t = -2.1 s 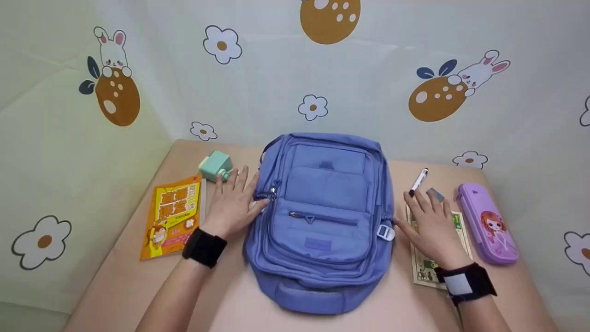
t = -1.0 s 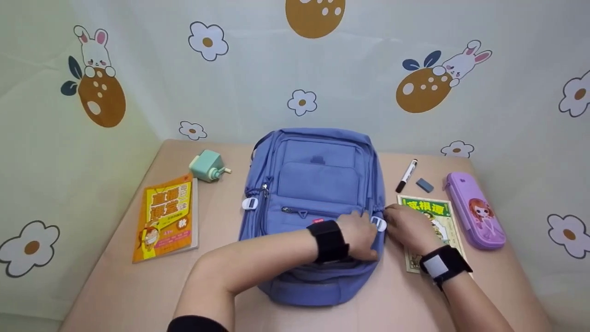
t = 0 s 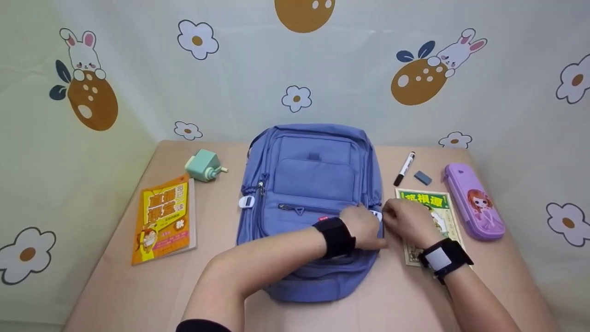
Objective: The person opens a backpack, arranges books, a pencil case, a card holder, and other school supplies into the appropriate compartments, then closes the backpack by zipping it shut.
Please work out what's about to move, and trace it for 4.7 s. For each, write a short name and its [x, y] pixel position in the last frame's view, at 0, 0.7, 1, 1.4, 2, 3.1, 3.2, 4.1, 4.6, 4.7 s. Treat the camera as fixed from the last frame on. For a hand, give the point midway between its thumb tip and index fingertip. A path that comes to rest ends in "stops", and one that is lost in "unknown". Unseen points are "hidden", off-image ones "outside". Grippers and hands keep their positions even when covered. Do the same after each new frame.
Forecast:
left hand: [372, 235] [363, 229] [362, 227] [362, 228] [365, 229] [356, 249] [356, 249] [356, 251] [352, 258] [345, 263]
right hand: [380, 216] [381, 215] [383, 218] [383, 225] [381, 227] [385, 235] [385, 237] [383, 253] stops

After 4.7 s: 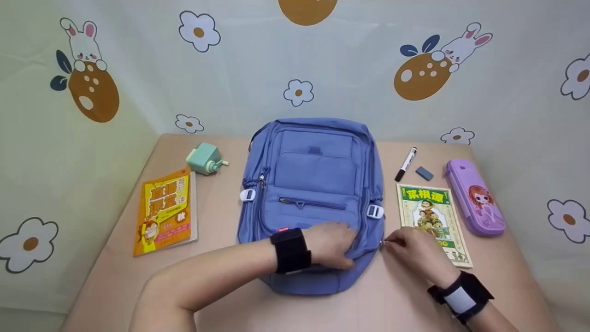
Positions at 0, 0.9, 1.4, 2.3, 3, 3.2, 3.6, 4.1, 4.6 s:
left hand: [345, 257] [326, 253] [326, 253] [304, 260] [304, 251] [304, 250] [304, 251] [294, 256] [278, 253]
right hand: [383, 246] [381, 256] [371, 268] [371, 266] [368, 275] [361, 277] [352, 278] stops

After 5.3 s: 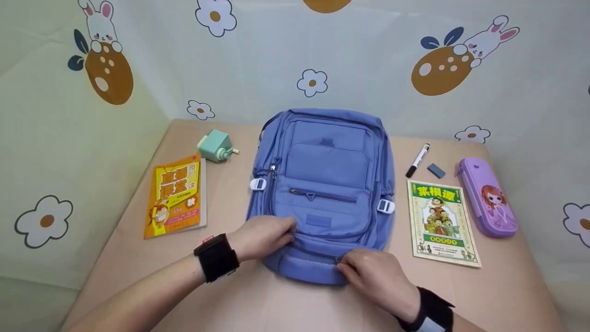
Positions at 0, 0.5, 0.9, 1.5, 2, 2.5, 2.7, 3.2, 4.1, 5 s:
left hand: [288, 240] [288, 240] [288, 240] [288, 241] [288, 241] [305, 257] [312, 266] [304, 261] [269, 253] [269, 255]
right hand: [337, 271] [319, 270] [346, 250] [348, 257] [348, 257] [350, 257] [350, 257] [349, 257] [348, 256] [307, 252]

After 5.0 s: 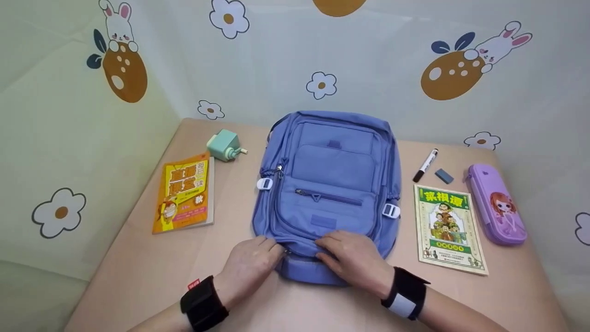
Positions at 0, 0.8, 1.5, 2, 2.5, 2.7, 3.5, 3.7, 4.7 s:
left hand: [274, 254] [267, 250] [252, 243] [254, 243] [257, 243] [254, 240] [244, 220] stops
right hand: [312, 252] [315, 251] [313, 256] [294, 249] [284, 249] [289, 247] [289, 246] [288, 247] [268, 236]

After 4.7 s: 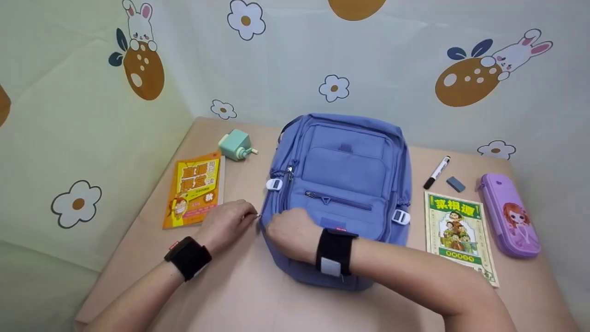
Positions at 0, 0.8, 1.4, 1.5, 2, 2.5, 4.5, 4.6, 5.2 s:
left hand: [252, 218] [260, 193] [261, 188] [261, 188] [260, 188] [270, 199] unknown
right hand: [276, 236] [278, 236] [282, 239] [288, 241] [339, 262] [378, 263] [393, 197] [395, 193] [396, 182]

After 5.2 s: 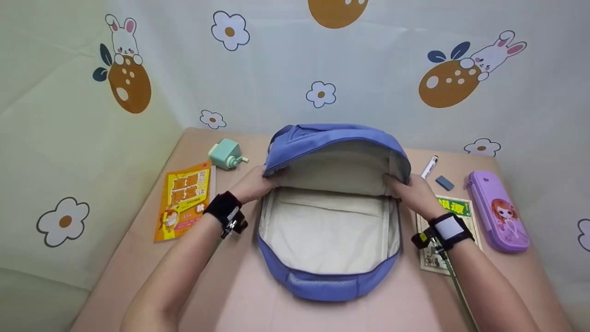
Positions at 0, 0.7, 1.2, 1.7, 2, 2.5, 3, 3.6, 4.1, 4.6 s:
green and cream illustrated book: [450, 232] [450, 232] [450, 232] [450, 232] [450, 232] [445, 233] [442, 235] [455, 233] [485, 211] [388, 259]
right hand: [384, 184] [384, 183] [383, 187] [426, 220] [451, 249] [453, 249] [451, 251] [479, 237] [506, 221] [405, 251]

